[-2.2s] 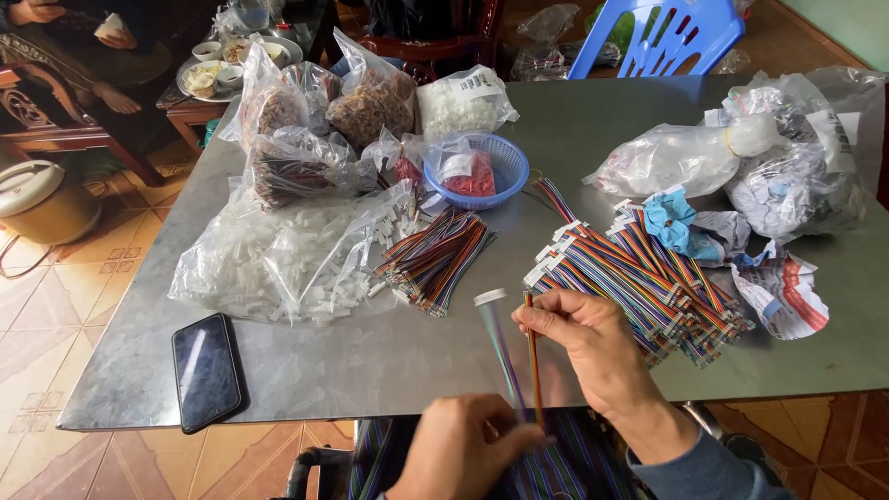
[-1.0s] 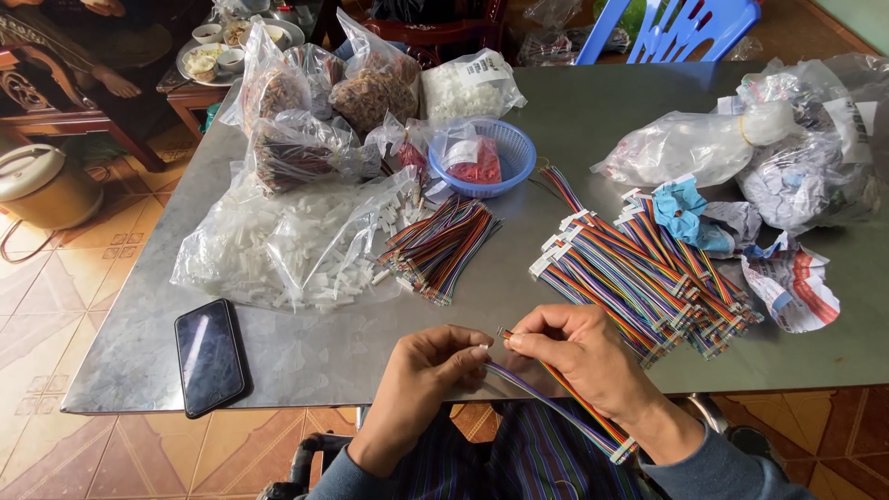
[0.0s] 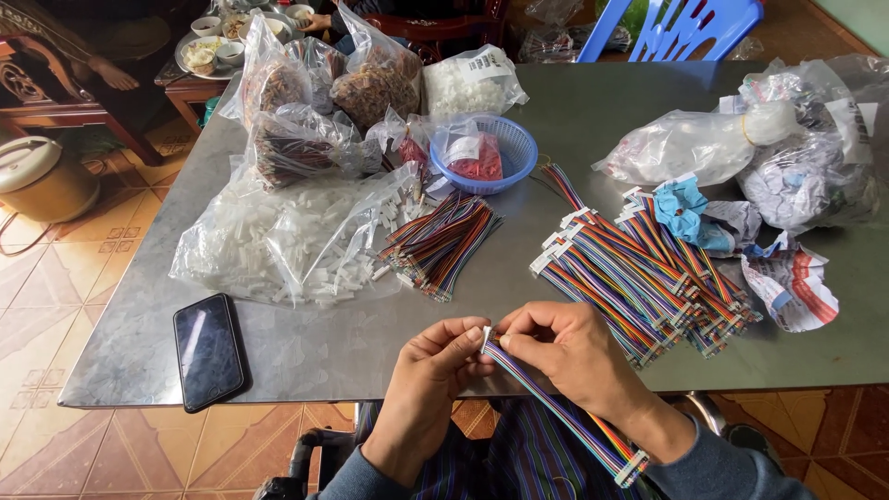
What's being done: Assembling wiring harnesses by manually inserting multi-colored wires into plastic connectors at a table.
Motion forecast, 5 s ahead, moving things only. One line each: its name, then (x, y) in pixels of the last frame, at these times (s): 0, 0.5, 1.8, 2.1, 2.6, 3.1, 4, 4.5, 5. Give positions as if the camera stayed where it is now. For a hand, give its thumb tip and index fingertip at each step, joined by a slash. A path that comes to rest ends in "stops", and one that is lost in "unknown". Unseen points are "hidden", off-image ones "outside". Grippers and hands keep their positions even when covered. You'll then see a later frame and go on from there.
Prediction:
rainbow ribbon wire harness: (563, 407) (564, 413) (556, 396) (556, 392) (556, 394) (528, 369) (498, 355) (533, 374) (533, 382)
white plastic connector: (486, 337) (494, 337) (485, 330) (487, 331) (486, 331) (485, 330) (485, 328) (478, 326) (467, 321)
left hand: (479, 333)/(486, 326) (490, 342)/(492, 326) (483, 334)/(485, 322) (484, 335)/(484, 323) (487, 337)/(487, 325) (486, 337)/(486, 326) (486, 330)/(487, 344) (472, 318)/(469, 354) (460, 312)/(458, 348)
right hand: (505, 339)/(504, 355) (511, 339)/(516, 359) (498, 339)/(504, 351) (498, 341)/(513, 351) (497, 341)/(509, 352) (497, 336)/(499, 348) (493, 339)/(494, 353) (490, 345)/(498, 354) (497, 370)/(517, 385)

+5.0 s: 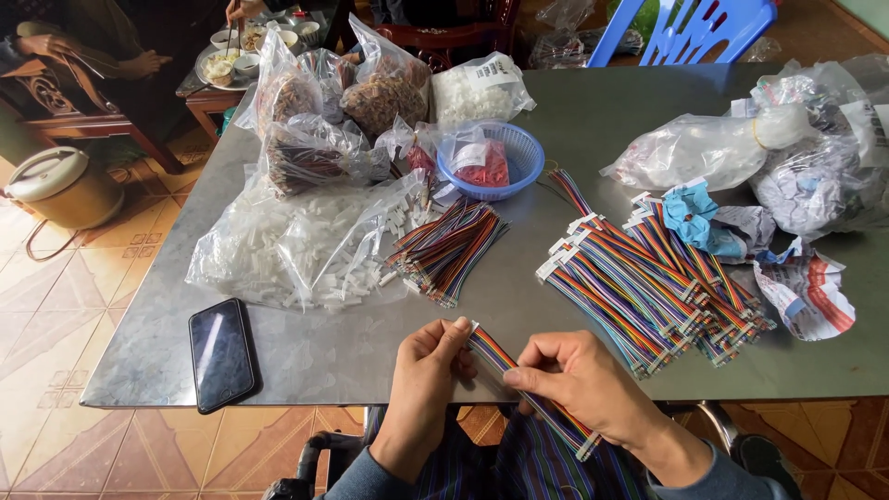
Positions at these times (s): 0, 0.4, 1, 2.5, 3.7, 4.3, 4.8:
rainbow ribbon wire harness: (532, 389) (606, 317) (637, 261) stops
rainbow ribbon wire harness: hidden hidden (454, 250) (506, 314) (537, 388) (547, 425) (539, 382)
left hand: (465, 317)/(464, 354) (464, 302)/(457, 283) (436, 279)/(442, 271) (502, 370)/(474, 311) (527, 470)/(521, 407) (511, 369)/(505, 378) (500, 358)/(490, 373)
right hand: (502, 376)/(522, 391) (589, 299)/(595, 320) (610, 330)/(608, 313) (496, 365)/(491, 356) (518, 345)/(535, 358) (496, 387)/(509, 395) (502, 380)/(525, 397)

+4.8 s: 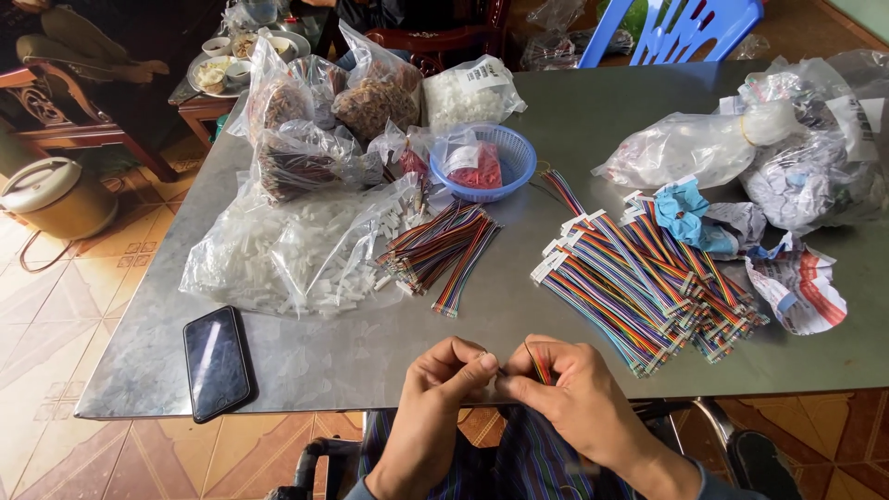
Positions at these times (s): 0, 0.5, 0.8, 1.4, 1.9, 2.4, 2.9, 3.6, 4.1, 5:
rainbow ribbon wire harness: (535, 382) (558, 383) (553, 384) (553, 380) (535, 370) (518, 352) (520, 352) (520, 347) (516, 353) (516, 340)
left hand: (495, 359)/(486, 374) (431, 313)/(437, 301) (404, 290)/(404, 286) (414, 310)/(426, 297) (485, 351)/(487, 350) (476, 338)/(483, 322) (480, 342)/(488, 328) (470, 337)/(471, 328) (483, 346)/(482, 353) (470, 326)/(484, 341)
right hand: (498, 381)/(521, 398) (517, 351)/(520, 360) (511, 358)/(525, 373) (513, 352)/(519, 364) (501, 355)/(503, 368) (501, 350)/(503, 367) (500, 353)/(512, 370) (497, 351)/(503, 369) (488, 353)/(500, 371) (496, 336)/(501, 357)

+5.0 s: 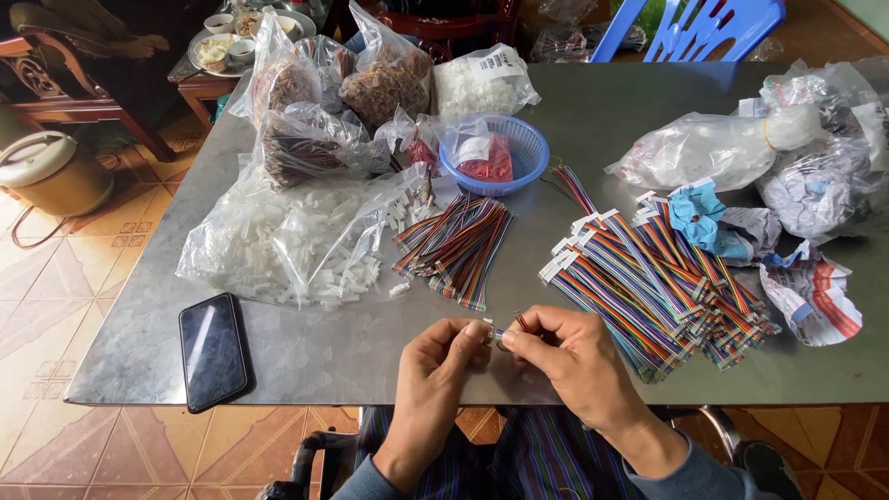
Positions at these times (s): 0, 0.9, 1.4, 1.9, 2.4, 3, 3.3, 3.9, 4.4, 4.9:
rainbow ribbon wire harness: (525, 342) (515, 320) (518, 324) (534, 328) (530, 334) (537, 348) (537, 343) (546, 352) stops
white plastic connector: (488, 326) (476, 306) (480, 310) (491, 321) stops
left hand: (478, 325)/(491, 342) (470, 306)/(475, 289) (476, 310)/(480, 293) (490, 332)/(491, 306) (489, 335)/(492, 309) (489, 334)/(492, 308) (488, 333)/(491, 309) (484, 328)/(489, 304) (488, 333)/(493, 307) (489, 335)/(494, 309)
right hand: (504, 336)/(508, 358) (496, 318)/(493, 334) (497, 321)/(498, 336) (513, 331)/(522, 353) (512, 328)/(520, 347) (509, 333)/(513, 344) (506, 335)/(512, 346) (500, 341)/(508, 344) stops

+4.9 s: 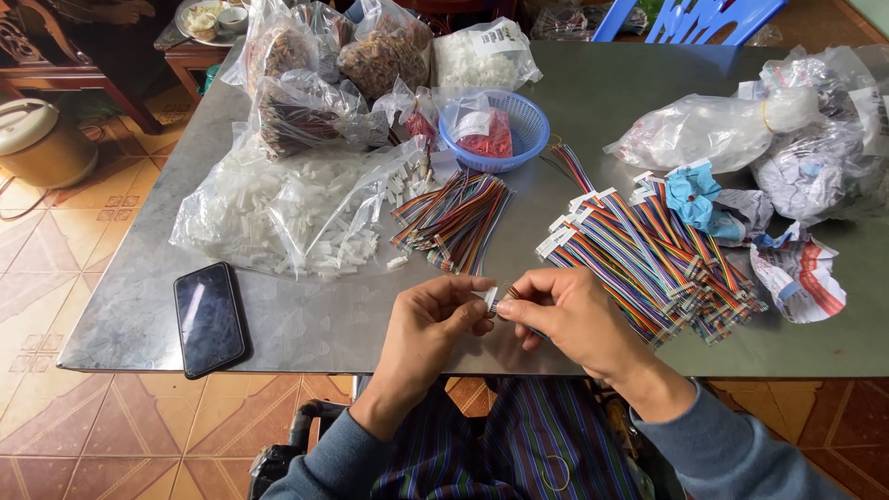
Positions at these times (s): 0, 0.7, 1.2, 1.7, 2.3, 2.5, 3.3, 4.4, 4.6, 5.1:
rainbow ribbon wire harness: (539, 326) (529, 320) (527, 322) (531, 331) (530, 326) (531, 312) (523, 304) (534, 395) (546, 390) (548, 362)
white plastic connector: (489, 297) (486, 296) (487, 291) (490, 292) (516, 248) (531, 227) (522, 227) (570, 457) (595, 446) (604, 407)
left hand: (484, 307)/(489, 282) (478, 304)/(485, 282) (486, 295)/(490, 313) (485, 292)/(482, 321) (489, 305)/(498, 304) (533, 363)/(527, 374) (534, 372)/(520, 386) (510, 324)/(500, 328) (502, 312)/(494, 328) (505, 314)/(491, 290)
right hand: (500, 309)/(501, 312) (493, 310)/(492, 317) (492, 309)/(493, 326) (495, 313)/(496, 325) (516, 274)/(512, 275) (532, 252)/(526, 260) (522, 312)/(526, 306) (500, 339)/(519, 352) (503, 331)/(516, 346) (505, 307)/(504, 319)

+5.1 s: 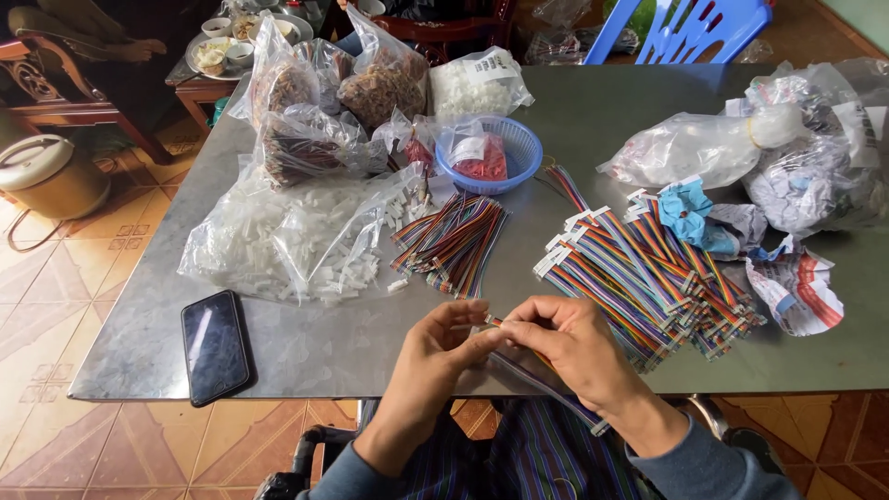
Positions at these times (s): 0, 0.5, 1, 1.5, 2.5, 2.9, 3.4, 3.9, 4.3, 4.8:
rainbow ribbon wire harness: (546, 381) (557, 384) (555, 383) (560, 390) (559, 388) (561, 386) (568, 402) (539, 375) (537, 389) (528, 392)
white plastic connector: (603, 425) (609, 448) (608, 445) (617, 452) (620, 445) (626, 439) (609, 449) (588, 421) (583, 449) (574, 457)
left hand: (502, 334)/(489, 309) (482, 322)/(489, 315) (481, 322)/(490, 316) (487, 324)/(494, 318) (491, 328)/(493, 318) (493, 328)/(494, 318) (493, 332)/(494, 325) (483, 313)/(482, 337) (480, 309)/(478, 342) (479, 311)/(472, 344)
right hand: (502, 326)/(502, 338) (511, 323)/(506, 333) (504, 325)/(506, 340) (507, 327)/(507, 339) (509, 326)/(510, 340) (505, 327)/(510, 347) (501, 332)/(510, 350) (494, 341)/(502, 352) (493, 352)/(502, 359) (503, 373)/(527, 391)

